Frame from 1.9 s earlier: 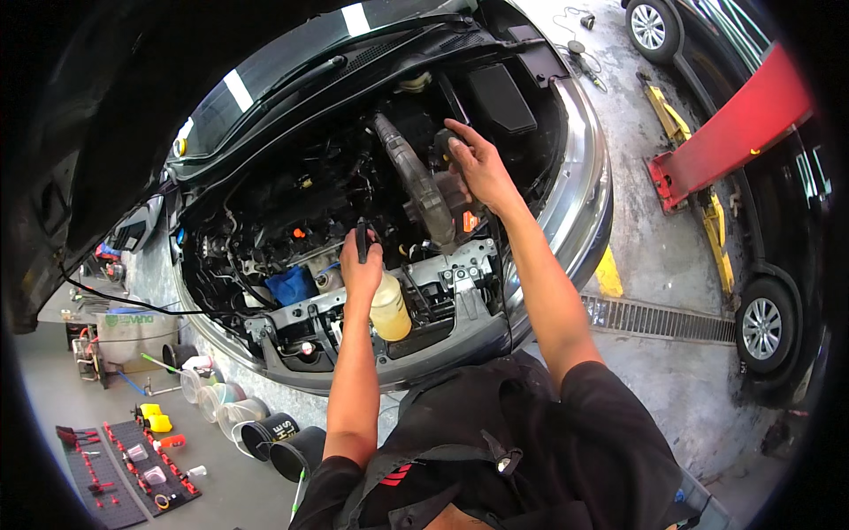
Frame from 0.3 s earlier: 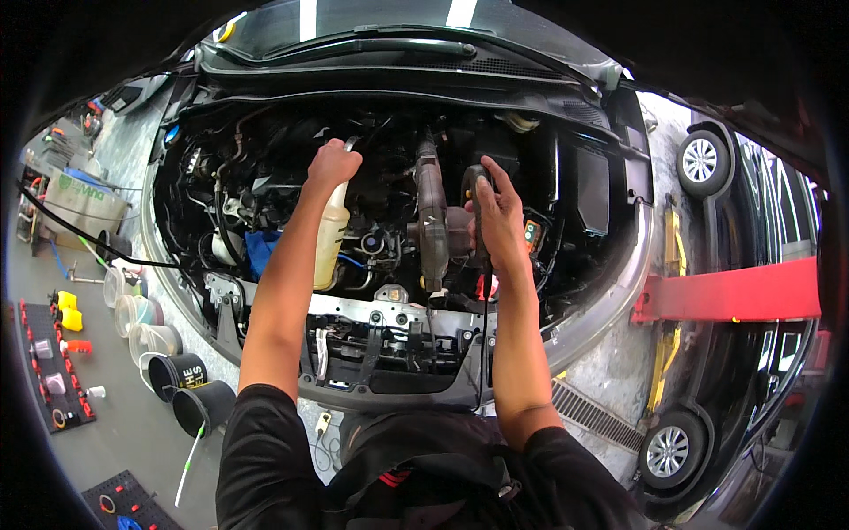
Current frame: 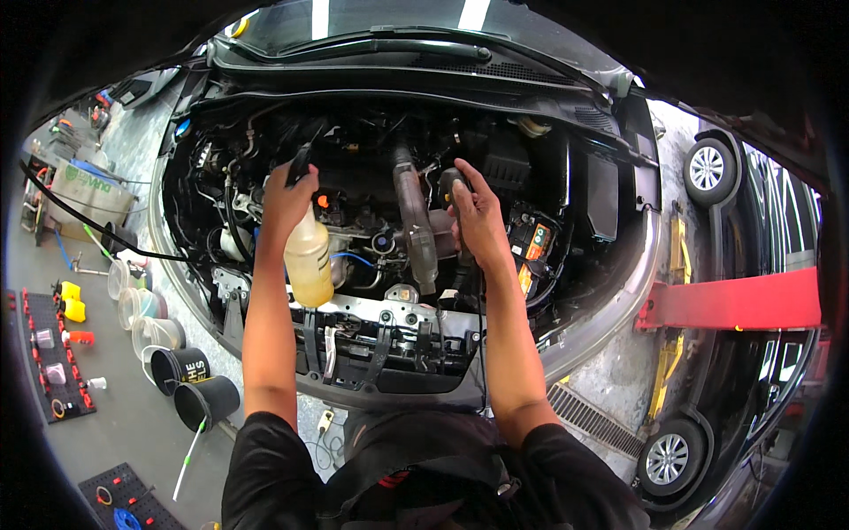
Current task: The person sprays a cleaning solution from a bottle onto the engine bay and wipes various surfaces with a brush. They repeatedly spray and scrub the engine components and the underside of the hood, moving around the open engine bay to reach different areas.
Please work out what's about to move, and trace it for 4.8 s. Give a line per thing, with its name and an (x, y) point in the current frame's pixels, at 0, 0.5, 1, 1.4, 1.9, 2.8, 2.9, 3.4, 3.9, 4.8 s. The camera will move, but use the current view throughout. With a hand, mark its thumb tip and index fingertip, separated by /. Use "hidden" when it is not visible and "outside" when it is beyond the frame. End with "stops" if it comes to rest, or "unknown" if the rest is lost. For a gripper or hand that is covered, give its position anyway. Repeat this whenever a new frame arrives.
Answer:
spray bottle of yellow liquid: (306, 249) (296, 324) (304, 349) (302, 344) (304, 343) (318, 345) (319, 342) (327, 323) (344, 309) (305, 314)
grey corded handheld air blower: (427, 228) (401, 251) (390, 276) (384, 273) (372, 305) (482, 359) (478, 352) (485, 336) (511, 348) (510, 357)
left hand: (312, 179)/(313, 176) (275, 282)/(270, 255) (285, 311)/(278, 288) (284, 312)/(278, 288) (280, 303)/(275, 285) (302, 304)/(295, 283) (303, 298)/(298, 278) (336, 268)/(338, 251) (381, 245)/(375, 236) (372, 274)/(370, 267)
right hand: (458, 186)/(461, 164) (433, 202)/(432, 177) (421, 224)/(419, 197) (411, 225)/(411, 198) (387, 258)/(382, 229) (507, 305)/(502, 278) (502, 302)/(497, 274) (501, 284)/(493, 258) (537, 325)/(533, 291) (539, 346)/(533, 314)

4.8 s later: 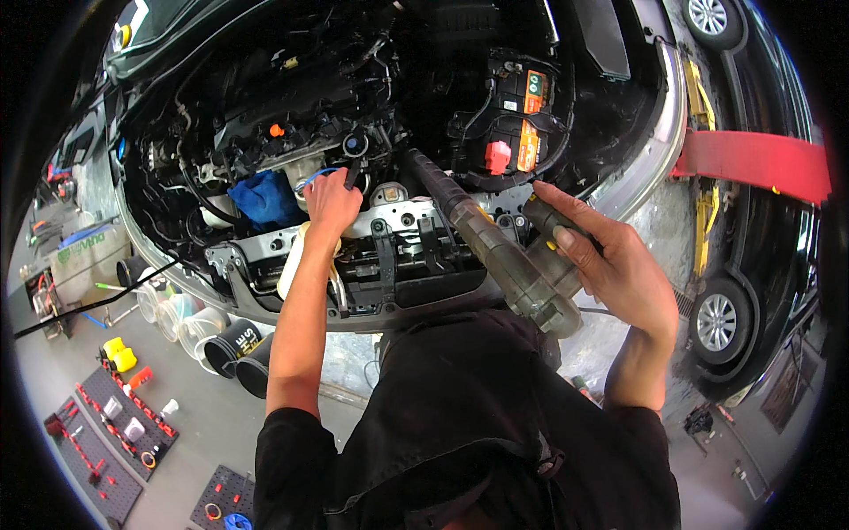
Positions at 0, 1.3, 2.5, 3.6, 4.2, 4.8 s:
spray bottle of yellow liquid: (297, 258) (288, 246) (255, 231) (267, 277) (238, 263) (243, 263)
grey corded handheld air blower: (520, 265) (587, 179) (520, 115) stops
left hand: (351, 187)/(348, 179) (308, 218)/(304, 193) (248, 244)/(237, 208) (291, 237)/(298, 227) (295, 244)/(300, 221) (300, 231)/(303, 216)
right hand: (560, 238)/(543, 193) (651, 171)/(672, 124) (411, 167)/(423, 168) (401, 109)/(414, 130) (420, 209)/(435, 201) (404, 117)/(403, 142)

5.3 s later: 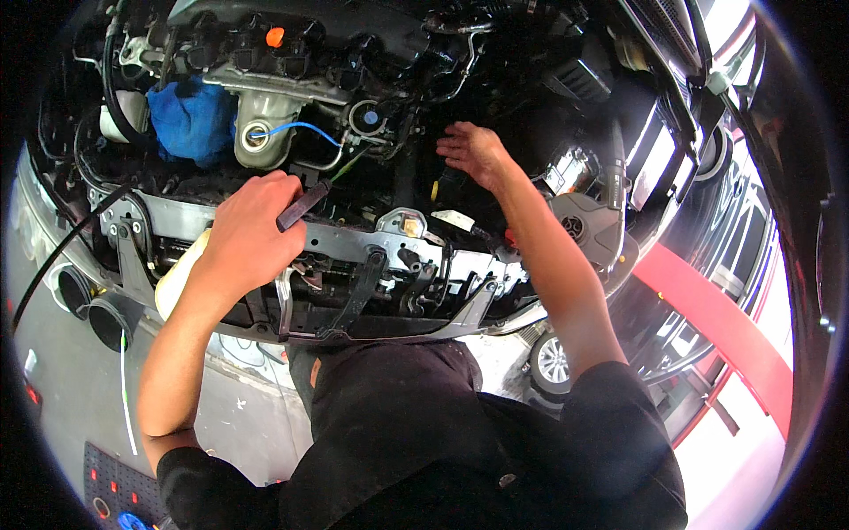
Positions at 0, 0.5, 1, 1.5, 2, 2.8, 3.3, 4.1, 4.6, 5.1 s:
spray bottle of yellow liquid: (186, 272) (193, 271) (200, 268) (227, 269) (294, 213) (294, 229) (291, 233) (226, 278) (237, 277) (262, 279)
left hand: (292, 225)/(287, 208) (304, 231)/(298, 211) (313, 214)/(319, 186) (333, 227)/(327, 205) (311, 226)/(318, 205) (308, 241)/(318, 214) (305, 242)/(312, 214) (361, 219)/(354, 201) (376, 223)/(371, 197) (378, 226)/(389, 182)
right hand: (455, 124)/(444, 133) (383, 173)/(393, 176) (443, 128)/(431, 137) (444, 108)/(436, 101) (440, 133)/(429, 122) (457, 116)/(447, 109) (449, 113)/(435, 110) (486, 194)/(443, 176) (459, 223)/(458, 205) (432, 224)/(443, 205)

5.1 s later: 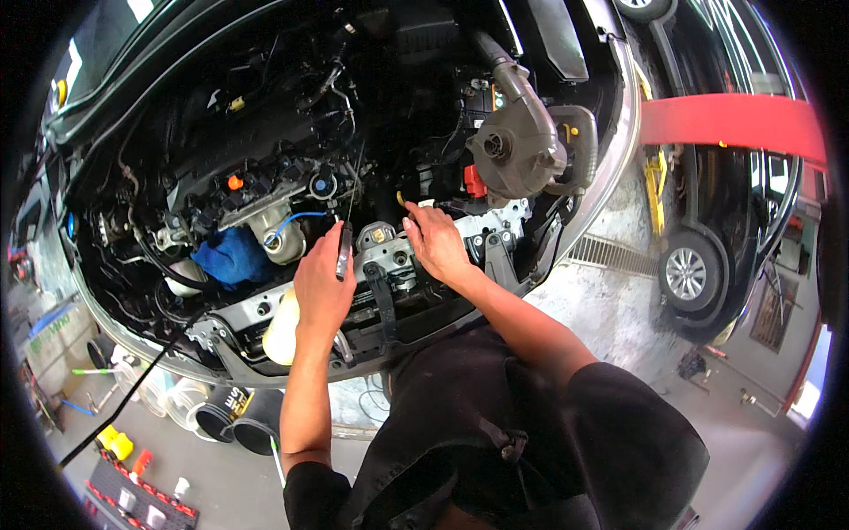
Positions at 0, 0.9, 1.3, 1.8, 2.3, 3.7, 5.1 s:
spray bottle of yellow liquid: (287, 318) (322, 310) (319, 305) (316, 307) (320, 306) (352, 424) (383, 442)
grey corded handheld air blower: (517, 146) (517, 146) (517, 146) (517, 146) (517, 146) (517, 146) (529, 233)
left hand: (345, 249)/(334, 219) (385, 243)/(366, 194) (381, 231)/(359, 174) (385, 236)/(358, 179) (396, 237)/(377, 185) (325, 393)/(304, 375) (363, 426)/(350, 412)
right hand: (407, 224)/(410, 206) (409, 225)/(409, 209) (415, 220)/(413, 206) (420, 218)/(418, 205) (421, 216)/(420, 204) (404, 209)/(405, 196) (520, 188)/(497, 149)

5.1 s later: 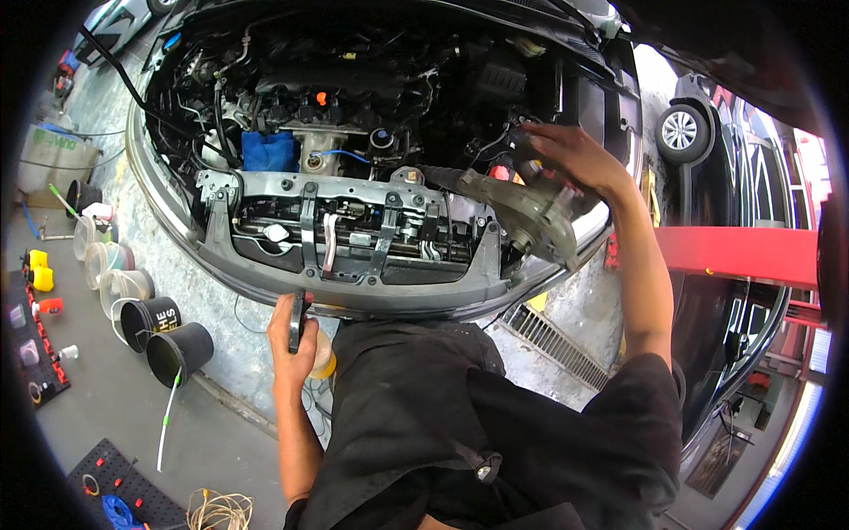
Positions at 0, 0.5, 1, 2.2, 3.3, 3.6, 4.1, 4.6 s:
spray bottle of yellow liquid: (318, 352) (301, 341) (275, 301) (273, 280) (351, 362) (368, 361) (384, 343) (386, 338)
grey corded handheld air blower: (528, 209) (505, 172) (547, 166) (593, 247) (586, 294) (601, 267) (568, 226) (561, 229)
left hand: (309, 324)/(306, 300) (299, 313)/(297, 289) (285, 291)/(284, 270) (283, 277)/(287, 255) (347, 330)/(348, 307) (367, 331)/(369, 307) (390, 309)/(391, 284) (387, 305)/(389, 281)
right hand: (536, 140)/(527, 127) (516, 101)/(513, 86) (557, 95)/(556, 88) (638, 194)/(635, 176) (650, 269)/(645, 246) (650, 259)/(652, 236) (632, 224)/(632, 205) (614, 232)/(620, 218)

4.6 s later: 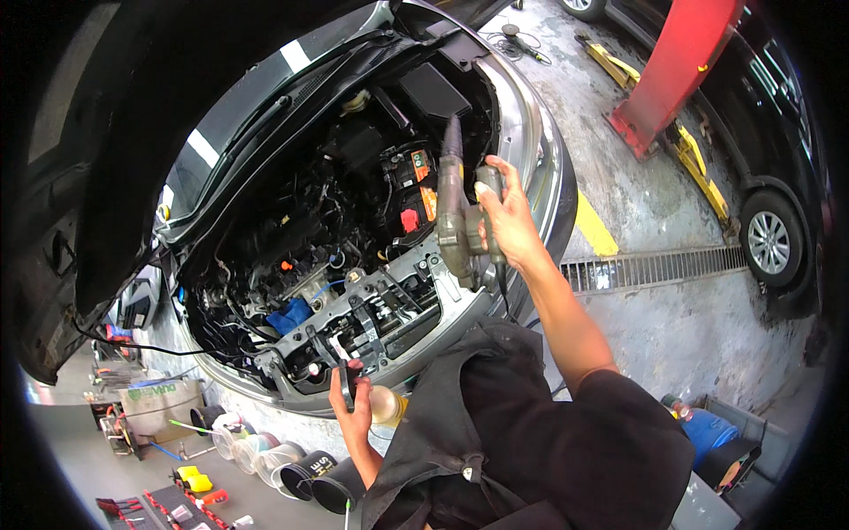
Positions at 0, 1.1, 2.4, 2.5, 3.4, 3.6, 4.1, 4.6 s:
spray bottle of yellow liquid: (379, 403) (365, 350) (415, 221) (421, 217) (400, 189) (393, 194) (377, 213) (372, 261)
grey corded handheld air blower: (458, 223) (439, 238) (472, 262) (474, 261) (479, 194) (475, 185) (450, 178) (432, 222)
left hand: (363, 381)/(357, 365) (356, 325)/(355, 305) (439, 149)/(436, 156) (446, 150)/(442, 156) (416, 106)/(412, 113) (401, 110)/(397, 117) (381, 138)/(378, 143) (365, 185)/(364, 186)
right hand: (478, 186)/(486, 161) (475, 209)/(494, 197) (517, 245)/(537, 219) (519, 243)/(539, 218) (518, 165)/(529, 148) (509, 148)/(521, 133) (475, 140)/(489, 124) (457, 181)/(468, 156)

